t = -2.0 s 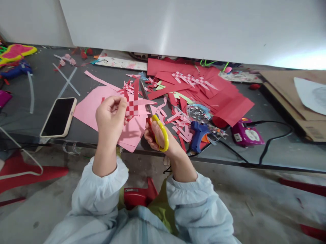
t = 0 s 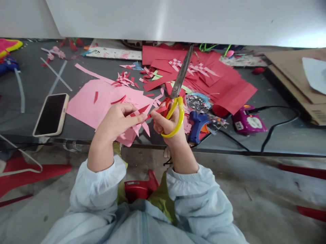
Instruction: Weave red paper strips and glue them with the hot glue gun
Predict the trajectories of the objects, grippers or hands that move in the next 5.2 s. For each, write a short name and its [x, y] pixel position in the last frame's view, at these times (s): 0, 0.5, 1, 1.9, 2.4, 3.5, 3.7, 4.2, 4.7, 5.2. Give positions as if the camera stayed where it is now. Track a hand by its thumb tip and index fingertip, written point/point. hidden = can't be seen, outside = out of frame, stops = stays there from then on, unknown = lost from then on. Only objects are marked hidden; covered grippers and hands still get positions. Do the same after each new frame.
scissors with yellow and red handles: [174, 99] [157, 110] [144, 125] [143, 121] [142, 119] [141, 119] [141, 119] [141, 119] [142, 121] [171, 99]
red and pink woven paper piece: [140, 119] [121, 95] [113, 95] [120, 99] [121, 99] [123, 101] [123, 101] [123, 102] [123, 103] [138, 118]
left hand: [148, 116]/[139, 123] [127, 90]/[120, 97] [113, 86]/[108, 97] [124, 90]/[121, 97] [124, 93]/[124, 94] [125, 96]/[123, 103] [125, 95]/[122, 103] [126, 96]/[123, 104] [125, 97]/[122, 103] [142, 119]/[140, 104]
right hand: [149, 110]/[160, 111] [155, 113]/[151, 115] [143, 139]/[140, 133] unknown

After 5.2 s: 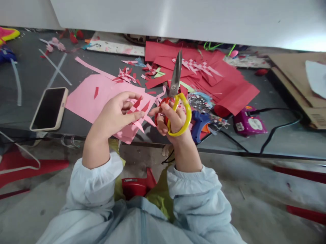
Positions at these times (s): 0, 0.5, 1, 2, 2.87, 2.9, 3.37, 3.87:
scissors with yellow and red handles: [175, 97] [180, 97] [173, 101] [179, 100] [159, 104] [158, 103] [141, 99] [130, 91]
red and pink woven paper piece: [139, 115] [146, 112] [146, 110] [142, 111] [140, 122] [140, 122] [131, 122] [132, 117]
left hand: [144, 116]/[142, 100] [142, 114]/[145, 102] [143, 104]/[138, 97] [136, 106]/[137, 99] [147, 112]/[143, 119] [149, 115]/[144, 121] [138, 114]/[136, 117] [129, 102]/[128, 106]
right hand: [161, 102]/[162, 110] [156, 115]/[169, 112] [153, 121]/[165, 116] [157, 118]/[169, 115] [152, 115]/[157, 111] [152, 115]/[156, 110] [139, 112]/[143, 102] [139, 107]/[144, 97]

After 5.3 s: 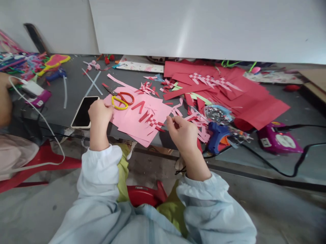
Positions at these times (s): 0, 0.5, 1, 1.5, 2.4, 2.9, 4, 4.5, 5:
red and pink woven paper piece: [153, 123] [155, 124] [158, 122] [160, 124] stops
right hand: [168, 118]/[172, 129] [167, 125]/[168, 124] [175, 124]/[173, 123] [252, 100]/[240, 103] [241, 116]/[232, 102] [240, 118]/[229, 105] [231, 112]/[229, 104] stops

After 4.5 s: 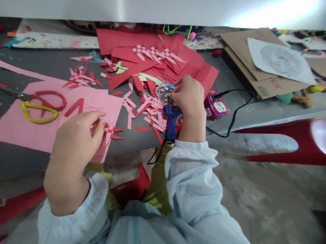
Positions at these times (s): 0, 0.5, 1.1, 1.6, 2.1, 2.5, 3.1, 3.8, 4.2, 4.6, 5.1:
tiny googly eye: hidden hidden hidden [135, 105] [108, 120] stops
left hand: [101, 121]/[104, 114] [99, 120]/[103, 114] [101, 121]/[104, 114] [109, 122]/[114, 117] [109, 121]/[111, 125] [110, 119]/[112, 123] [107, 120]/[111, 125] [105, 119]/[110, 125] [104, 120]/[108, 126] stops
right hand: [178, 92]/[174, 87] [178, 93]/[175, 87] [179, 92]/[177, 81] [133, 102]/[150, 92] [108, 121]/[125, 110] [110, 120]/[118, 117] [113, 120]/[114, 121] [113, 121]/[113, 122] [113, 121]/[114, 123] [114, 122]/[113, 126] [115, 121]/[112, 127]

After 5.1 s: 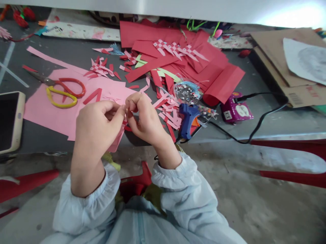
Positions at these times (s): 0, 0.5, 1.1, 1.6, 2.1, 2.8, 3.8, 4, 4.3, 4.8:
tiny googly eye: [125, 108] [126, 108] hidden hidden hidden hidden hidden hidden hidden [133, 111]
left hand: [123, 109]/[122, 117] [122, 107]/[125, 111] [125, 109]/[126, 115] [127, 115]/[126, 119] [128, 117]/[126, 121] [127, 119]/[125, 123] [127, 117]/[125, 120] [127, 117]/[125, 120] [127, 116]/[125, 120] [122, 117]/[122, 119]
right hand: [131, 111]/[130, 115] [130, 111]/[131, 113] [130, 112]/[135, 114] [130, 117]/[135, 115] [130, 120]/[135, 117] [128, 120]/[132, 117] [130, 119]/[133, 116] [131, 118]/[132, 116] [130, 119]/[132, 116] [137, 111]/[137, 106]

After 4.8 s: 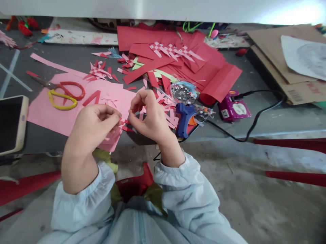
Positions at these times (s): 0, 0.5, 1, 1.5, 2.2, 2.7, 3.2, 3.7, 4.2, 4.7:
tiny googly eye: [130, 112] [127, 112] [125, 113] [122, 114] [122, 112] [123, 112] [123, 112] hidden hidden hidden
left hand: [119, 117]/[119, 119] [120, 117]/[119, 120] [121, 116]/[120, 119] [122, 113]/[122, 116] [122, 113]/[123, 119] [124, 112]/[122, 117] [123, 111]/[121, 117] [124, 110]/[122, 117] [120, 108]/[123, 112] [115, 109]/[118, 113]
right hand: [134, 112]/[132, 107] [136, 112]/[131, 105] [134, 111]/[131, 106] [122, 117]/[125, 110] [123, 115]/[127, 111] [124, 114]/[127, 110] [127, 115]/[127, 111] [128, 115]/[126, 111] [128, 114]/[127, 110] [127, 115]/[126, 109]

